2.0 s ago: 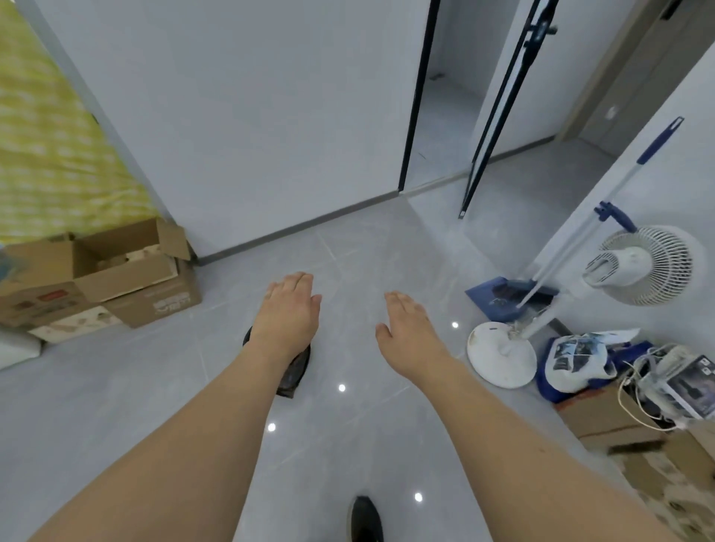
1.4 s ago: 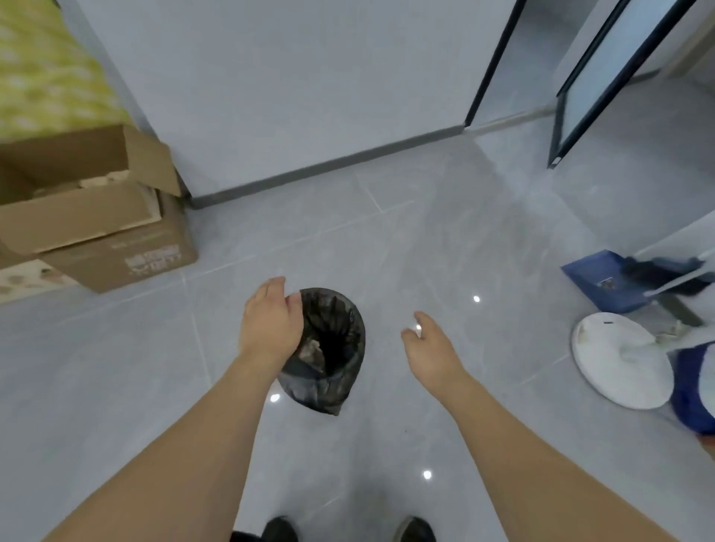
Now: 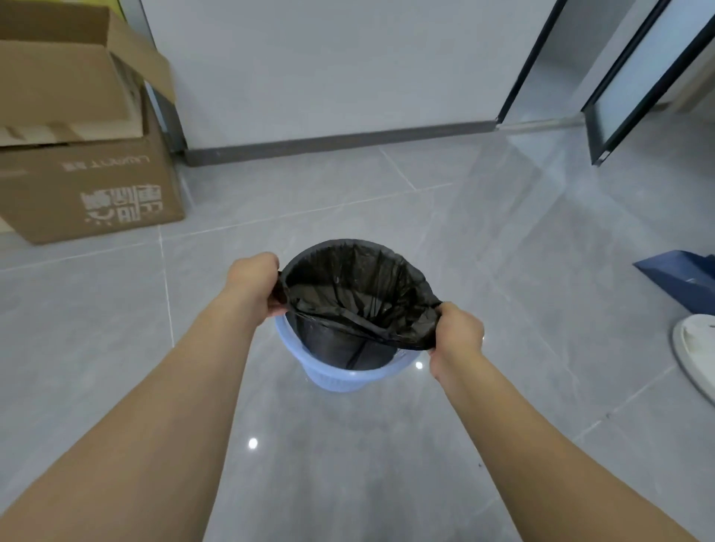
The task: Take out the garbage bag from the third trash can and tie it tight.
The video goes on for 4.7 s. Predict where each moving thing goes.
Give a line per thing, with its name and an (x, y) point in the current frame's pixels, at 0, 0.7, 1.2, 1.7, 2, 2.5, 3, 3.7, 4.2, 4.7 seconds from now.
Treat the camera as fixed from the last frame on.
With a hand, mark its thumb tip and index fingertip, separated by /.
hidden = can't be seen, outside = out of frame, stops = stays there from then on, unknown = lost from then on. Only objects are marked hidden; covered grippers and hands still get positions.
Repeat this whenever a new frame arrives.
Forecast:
black garbage bag: (355, 304) (411, 232) (569, 280) (538, 370) (520, 375) (515, 374) (576, 399) (529, 389) (512, 440) (530, 384)
left hand: (276, 273)/(281, 272) (348, 137)/(378, 131) (687, 103)/(653, 116) (517, 313)/(517, 317) (532, 341)/(500, 315) (502, 333)/(489, 335) (614, 453)/(610, 355) (531, 385)/(533, 378) (511, 489)/(457, 448) (493, 376)/(502, 380)
right hand: (434, 315)/(435, 310) (539, 200)/(506, 185) outside (702, 320)/(704, 336) outside/(679, 332) outside outside/(702, 309) (619, 362)/(591, 339) (597, 495)/(647, 505) (622, 371)/(654, 382)

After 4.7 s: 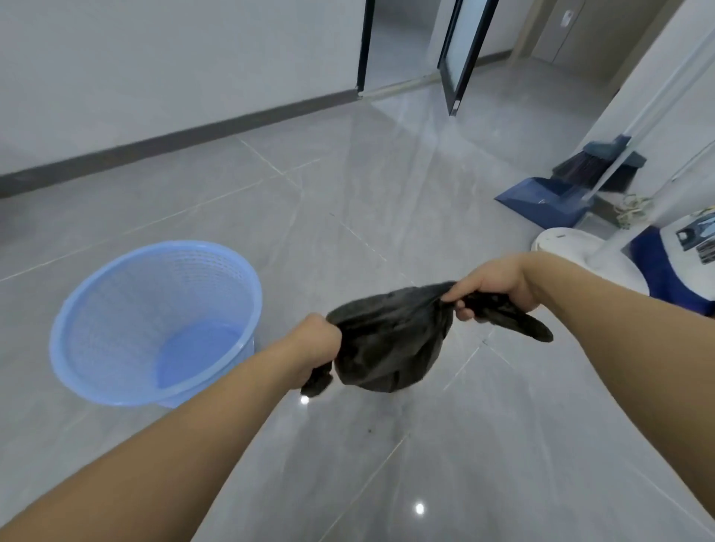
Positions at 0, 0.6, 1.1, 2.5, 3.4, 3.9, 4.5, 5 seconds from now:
black garbage bag: (390, 338) (401, 338) (411, 331) (395, 352) (394, 375) (393, 388) (408, 382) (402, 380)
left hand: (324, 344)/(336, 345) (354, 358)/(367, 361) (350, 365)/(348, 351) (359, 328)/(359, 343) (374, 324)/(385, 331) (386, 334)/(377, 329) (385, 346)/(393, 337) (374, 352)/(381, 338)
right hand: (440, 301)/(462, 304) (435, 370)/(456, 391) (467, 309)/(460, 308) (413, 367)/(395, 366) (417, 354)/(409, 355) (421, 354)/(403, 344) (421, 349)/(401, 354) (419, 346)/(417, 359)

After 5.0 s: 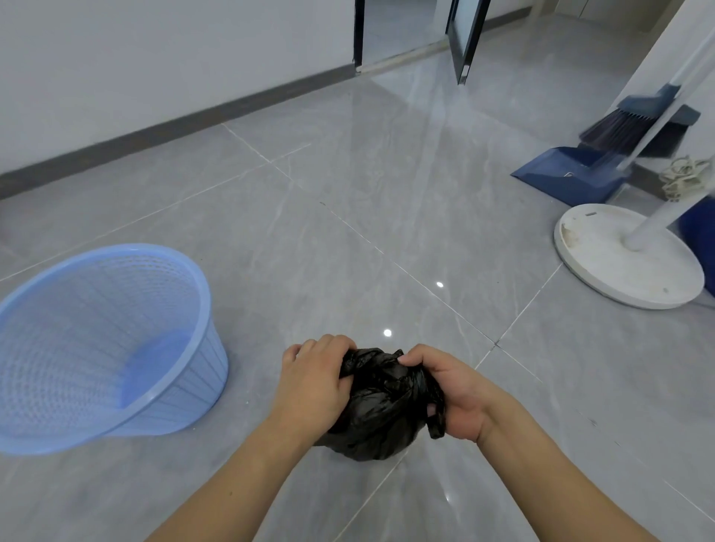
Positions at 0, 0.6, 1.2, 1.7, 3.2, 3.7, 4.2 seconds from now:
black garbage bag: (382, 405) (390, 397) (392, 404) (385, 396) (381, 416) (384, 397) (378, 390)
left hand: (351, 369)/(359, 350) (373, 371)/(374, 379) (350, 347)/(351, 356) (347, 356)/(351, 359) (353, 392)/(361, 360) (371, 357)/(372, 361) (319, 366)/(305, 368)
right hand: (403, 362)/(399, 379) (405, 355)/(394, 371) (410, 359)/(381, 372) (404, 353)/(379, 355) (394, 374)/(381, 389) (391, 335)/(374, 364) (411, 347)/(441, 376)

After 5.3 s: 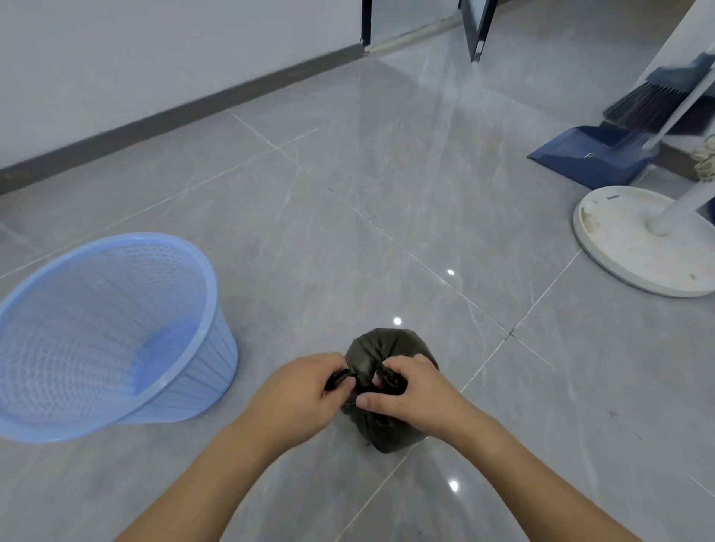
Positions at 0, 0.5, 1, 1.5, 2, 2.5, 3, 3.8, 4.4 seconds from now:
black garbage bag: (388, 388) (379, 380) (376, 385) (391, 390) (400, 389) (401, 386) (400, 390) (385, 391) (365, 372)
left hand: (354, 373)/(342, 388) (354, 366)/(354, 384) (347, 342)/(361, 348) (351, 369)/(369, 351) (370, 367)/(384, 353) (379, 356)/(383, 357) (373, 369)/(380, 358) (372, 334)/(363, 364) (334, 347)/(318, 351)
right hand: (359, 398)/(380, 394) (405, 368)/(391, 361) (399, 368)/(382, 358) (387, 364)/(374, 366) (403, 359)/(388, 368) (404, 356)/(390, 364) (402, 354)/(388, 368) (403, 321)/(391, 330) (406, 362)/(395, 341)

